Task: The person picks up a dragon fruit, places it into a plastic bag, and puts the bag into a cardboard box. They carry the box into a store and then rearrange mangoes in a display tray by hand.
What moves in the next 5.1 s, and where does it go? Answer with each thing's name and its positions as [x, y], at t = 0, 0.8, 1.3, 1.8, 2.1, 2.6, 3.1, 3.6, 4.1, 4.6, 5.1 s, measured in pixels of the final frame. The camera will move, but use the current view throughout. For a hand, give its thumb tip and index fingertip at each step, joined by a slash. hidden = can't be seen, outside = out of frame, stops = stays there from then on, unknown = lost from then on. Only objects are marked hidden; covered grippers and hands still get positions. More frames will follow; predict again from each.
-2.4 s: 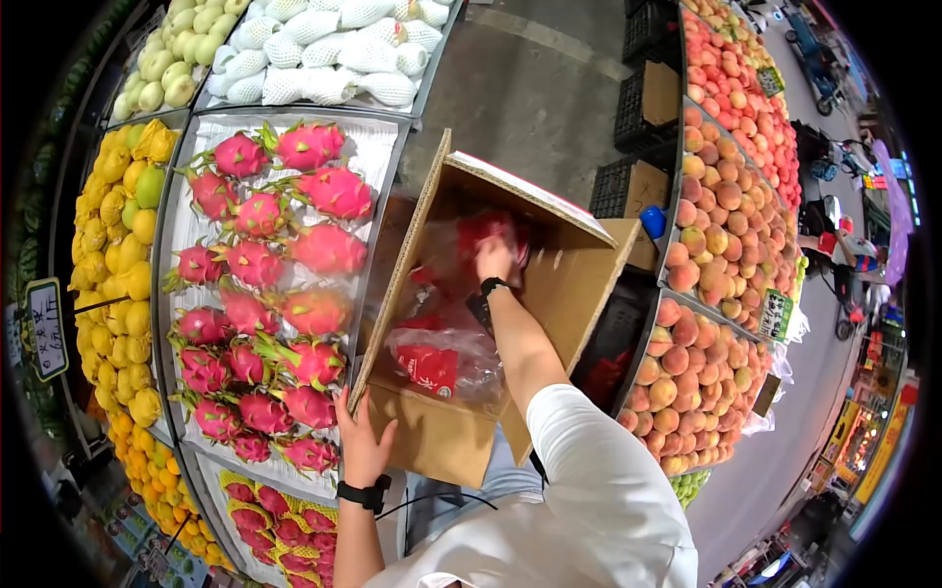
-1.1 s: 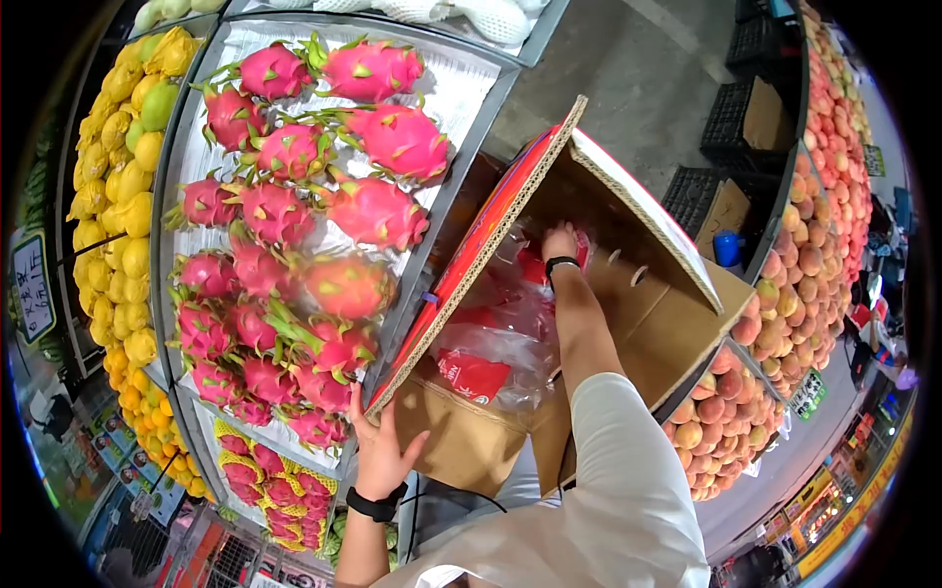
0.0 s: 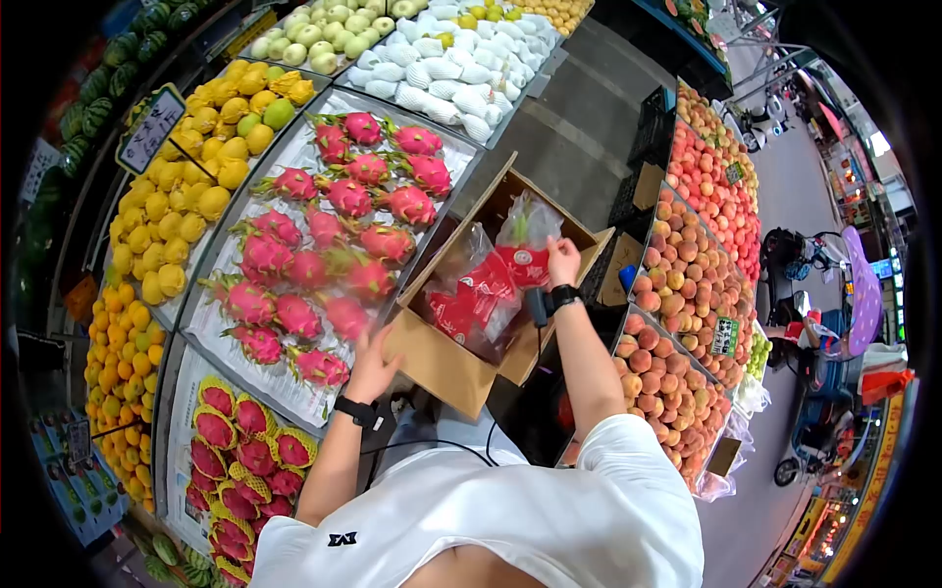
open cardboard box: [493, 287] [503, 269] stops
pink dragon fruit with long green tip: [524, 250] [302, 466] [255, 560] [267, 571] [300, 532] [352, 441] [425, 346] [585, 297] [521, 346] [290, 408] [282, 407]
clear plastic bag with red print: [525, 243] [290, 426] [255, 545] [264, 563] [313, 516] [379, 430] [426, 343] [453, 278] [515, 276] hidden hidden
left hand: [401, 352]/[388, 322] [298, 418]/[355, 390] [232, 479]/[259, 437] [265, 487]/[283, 472] [251, 464]/[282, 429] [294, 407]/[334, 377] [337, 315]/[357, 297] [396, 265]/[391, 251] [477, 360]/[485, 283] [271, 426]/[292, 375] [311, 439]/[255, 386]
right hand: [548, 232]/[552, 248] [339, 407]/[364, 422] outside outside [358, 543]/[359, 527] [431, 461]/[424, 431] [496, 354]/[493, 326] [633, 304]/[632, 290] [594, 291]/[574, 298] [362, 399]/[371, 346] [293, 399]/[311, 362]

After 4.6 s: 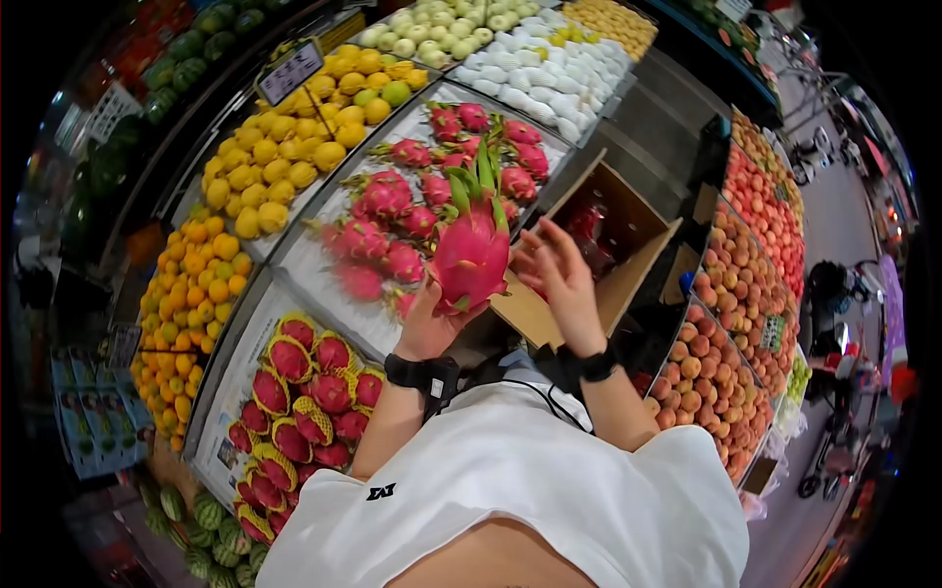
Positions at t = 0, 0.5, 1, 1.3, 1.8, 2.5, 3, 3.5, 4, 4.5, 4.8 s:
open cardboard box: [596, 250] [596, 250] [596, 250] [596, 250] [596, 250] [596, 250] [596, 250] [596, 250] [596, 250] [596, 250] [577, 261]
pink dragon fruit with long green tip: [471, 253] [445, 273] [431, 143] [421, 146] [420, 149] [414, 145] [430, 150] stops
left hand: [436, 279]/[453, 251] [450, 319]/[407, 262] [327, 308]/[305, 293] [330, 324]/[310, 314] [341, 321]/[326, 312] [350, 320]/[338, 311] [357, 316]/[347, 308] [348, 311]/[338, 302] [370, 331]/[367, 315] [422, 336]/[424, 321] [468, 322]/[467, 311]
right hand: [538, 249]/[543, 218] [447, 274]/[462, 253] [426, 158]/[442, 128] [420, 162]/[431, 135] [418, 164]/[434, 138] [415, 164]/[425, 136] [422, 160]/[442, 135] [484, 148]/[488, 150] [585, 285]/[598, 268] [604, 335]/[618, 326] [603, 313]/[614, 313]

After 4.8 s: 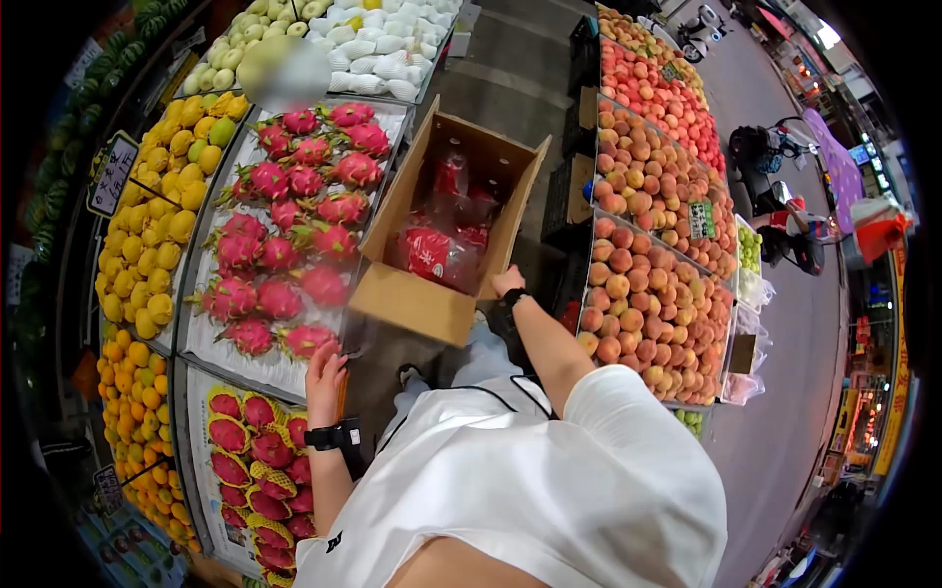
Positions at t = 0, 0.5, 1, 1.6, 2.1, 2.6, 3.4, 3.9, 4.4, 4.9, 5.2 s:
open cardboard box: [449, 223] [472, 211] [483, 215] [482, 213] [476, 203] [486, 209] [503, 189] [539, 152] [535, 126] [530, 116] [529, 125]
left hand: [332, 352]/[331, 339] [421, 297]/[414, 289] [424, 242]/[392, 230] [422, 243]/[414, 229] [417, 239]/[405, 223] [430, 240]/[418, 221] [439, 181]/[432, 184] [455, 145]/[448, 153] [450, 104]/[443, 112] [452, 105]/[446, 115] [473, 102]/[466, 110]
right hand: [491, 270]/[506, 264] [538, 232]/[536, 227] [549, 245]/[550, 233] [458, 266]/[451, 270] [477, 185]/[474, 173] [555, 238]/[563, 232] [572, 195]/[575, 193] [630, 151]/[628, 147] [632, 127]/[631, 120] [611, 98]/[610, 97] [597, 111]/[597, 113]

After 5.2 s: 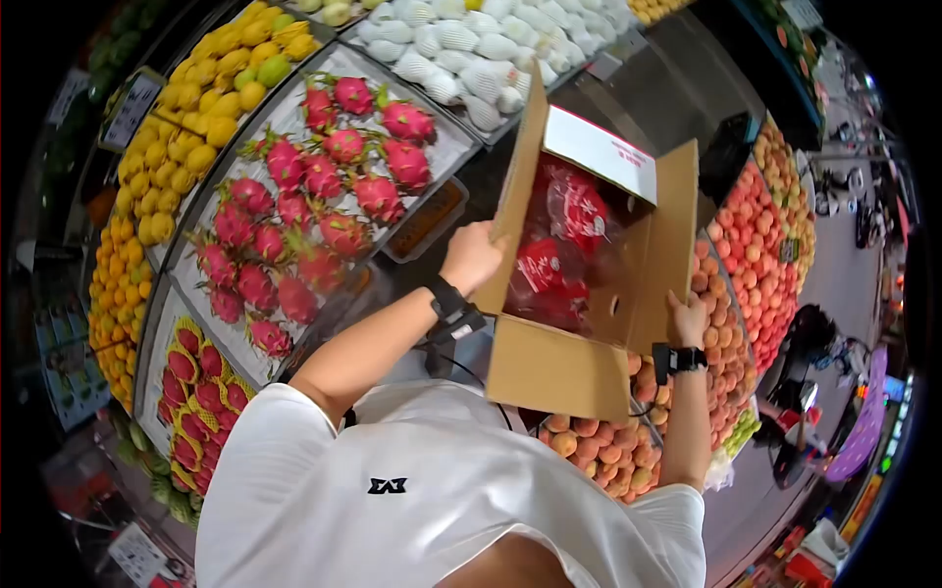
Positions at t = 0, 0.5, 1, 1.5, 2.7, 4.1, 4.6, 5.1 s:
open cardboard box: [586, 257] [590, 266] [611, 264] [624, 246] [596, 255] [668, 172] [707, 114] [733, 90]
left hand: [508, 235]/[499, 233] [546, 240]/[538, 235] [576, 232]/[569, 226] [568, 220]/[562, 213] [529, 246]/[522, 244] [629, 117]/[615, 116] [672, 62]/[663, 61] [712, 46]/[702, 44]
right hand: [670, 291]/[670, 290] [639, 310]/[639, 309] [665, 311]/[664, 309] [667, 303]/[669, 301] [672, 271]/[670, 278] [719, 224]/[721, 237] [747, 172]/[748, 182] [761, 135]/[760, 141]

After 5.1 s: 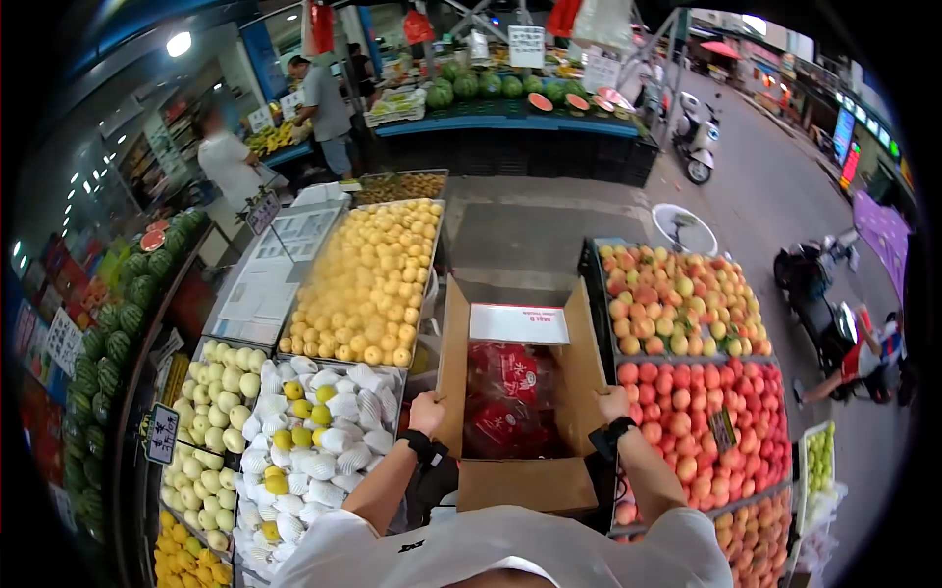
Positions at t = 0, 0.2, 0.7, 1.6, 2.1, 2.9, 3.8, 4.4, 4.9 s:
open cardboard box: [515, 397] [519, 355] [519, 260] [512, 174] [503, 156] [491, 130] [426, 120] [363, 134] [320, 143]
left hand: [445, 392]/[439, 395] [455, 351]/[448, 357] [467, 255]/[463, 260] [480, 172]/[476, 178] [475, 150]/[473, 155] [470, 130]/[469, 134] [416, 128]/[414, 132] [358, 139]/[356, 143] [313, 148]/[312, 152]
right hand: [591, 388]/[597, 387] [591, 348]/[597, 349] [577, 259]/[584, 258] [554, 169]/[558, 169] [543, 152]/[548, 152] [513, 122]/[513, 122] [440, 109]/[440, 109] [371, 125]/[370, 126] [325, 135]/[325, 135]

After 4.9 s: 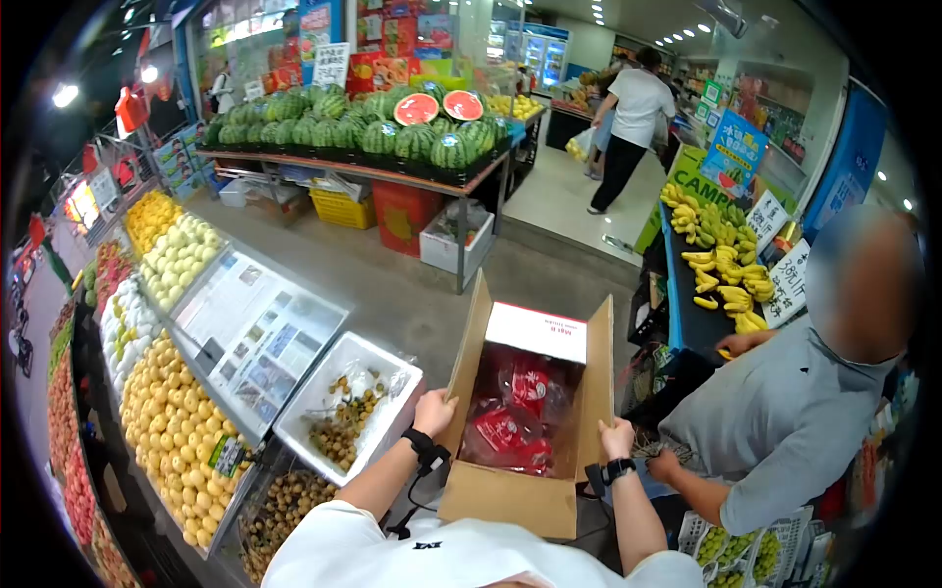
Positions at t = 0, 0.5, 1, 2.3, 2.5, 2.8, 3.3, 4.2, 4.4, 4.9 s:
open cardboard box: [523, 412] [553, 275] [574, 206] [576, 120] [580, 113] [578, 107] [568, 91] [525, 80] [513, 78] [480, 72]
left hand: [457, 395]/[454, 389] [502, 259]/[498, 259] [536, 193]/[532, 196] [562, 109]/[560, 113] [564, 101]/[561, 103] [561, 96]/[559, 99] [554, 84]/[552, 86] [518, 80]/[516, 82] [506, 80]/[504, 82] [476, 72]/[474, 74]
right hand: [597, 421]/[602, 419] [613, 296]/[617, 296] [615, 221]/[618, 223] [605, 129]/[606, 131] [607, 119]/[608, 121] [603, 109]/[603, 112] [591, 91]/[591, 93] [533, 78]/[533, 79] [520, 75]/[519, 76] [483, 70]/[483, 72]

